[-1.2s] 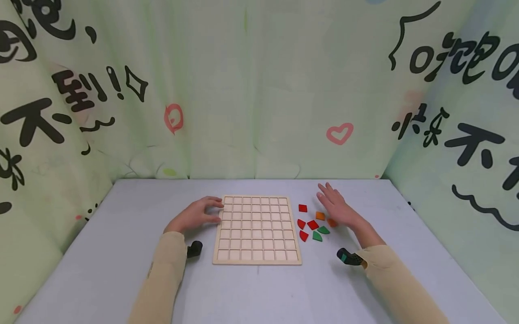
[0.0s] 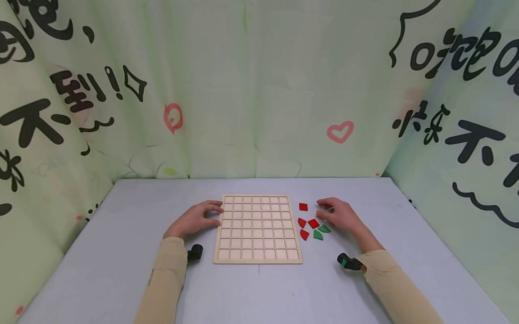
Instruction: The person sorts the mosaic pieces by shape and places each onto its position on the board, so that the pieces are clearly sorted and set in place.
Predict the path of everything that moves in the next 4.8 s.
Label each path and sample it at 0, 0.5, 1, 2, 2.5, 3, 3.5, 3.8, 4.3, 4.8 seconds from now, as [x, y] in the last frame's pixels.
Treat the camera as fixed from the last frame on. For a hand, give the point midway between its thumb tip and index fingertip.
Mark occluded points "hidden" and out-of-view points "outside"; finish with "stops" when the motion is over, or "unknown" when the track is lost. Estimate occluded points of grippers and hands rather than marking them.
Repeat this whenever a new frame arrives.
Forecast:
red square tile: [303, 207] [303, 207] [303, 206] [291, 199] [273, 202] [255, 209] [248, 214] stops
right hand: [322, 206] [313, 205] [308, 205] [296, 198] [278, 201] [262, 208] [255, 212] stops

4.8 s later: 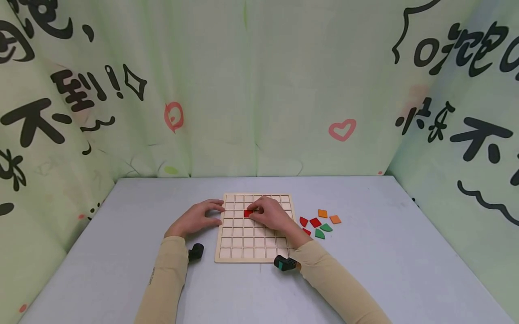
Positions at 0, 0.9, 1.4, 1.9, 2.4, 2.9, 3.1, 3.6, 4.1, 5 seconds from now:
right hand: [256, 212] [256, 211] [262, 204] [282, 198] [308, 198] [325, 198] [328, 199] [329, 208] stops

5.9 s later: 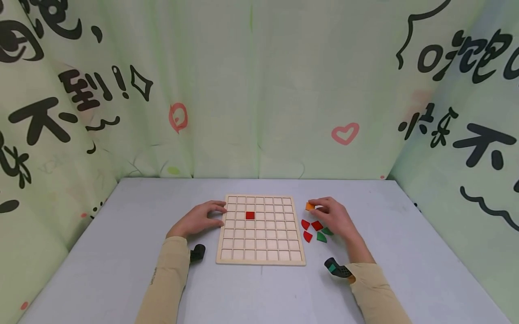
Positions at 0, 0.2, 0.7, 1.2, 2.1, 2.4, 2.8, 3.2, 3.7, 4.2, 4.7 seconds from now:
orange square tile: [311, 207] [304, 207] [282, 209] [269, 215] [262, 216] stops
right hand: [316, 205] [309, 205] [288, 208] [274, 213] [269, 213] stops

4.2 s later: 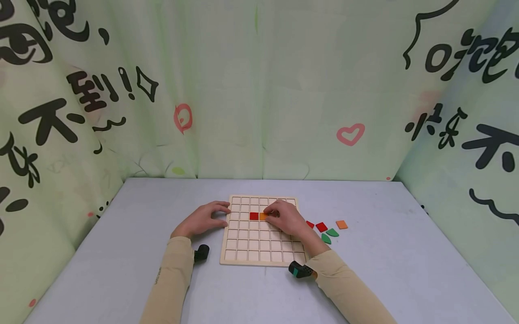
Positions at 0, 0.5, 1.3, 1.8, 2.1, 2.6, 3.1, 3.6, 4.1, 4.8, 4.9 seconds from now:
right hand: [271, 215] [272, 214] [277, 213] [295, 212] [309, 213] [331, 215] [346, 220] stops

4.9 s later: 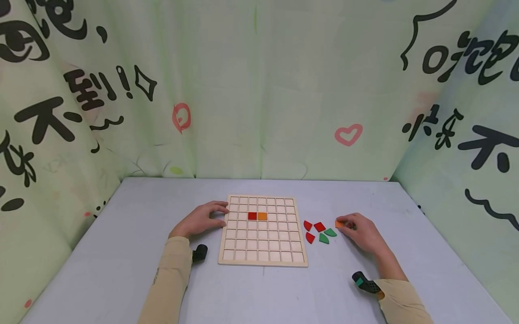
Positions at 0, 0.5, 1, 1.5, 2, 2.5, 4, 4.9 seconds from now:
orange square tile: [340, 224] [334, 219] [309, 219] [290, 217] [282, 216] [275, 217] stops
right hand: [344, 223] [339, 216] [314, 218] [295, 216] [286, 214] [281, 213] stops

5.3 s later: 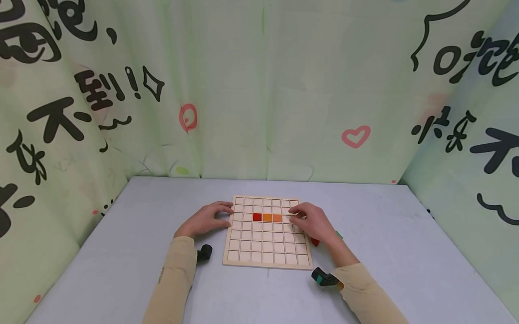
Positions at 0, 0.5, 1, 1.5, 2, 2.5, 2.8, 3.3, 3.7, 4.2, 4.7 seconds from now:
right hand: [296, 215] [321, 213] [341, 219] [338, 224] [331, 226] [329, 227] [329, 226] [332, 225] [332, 225] [331, 223] [329, 218]

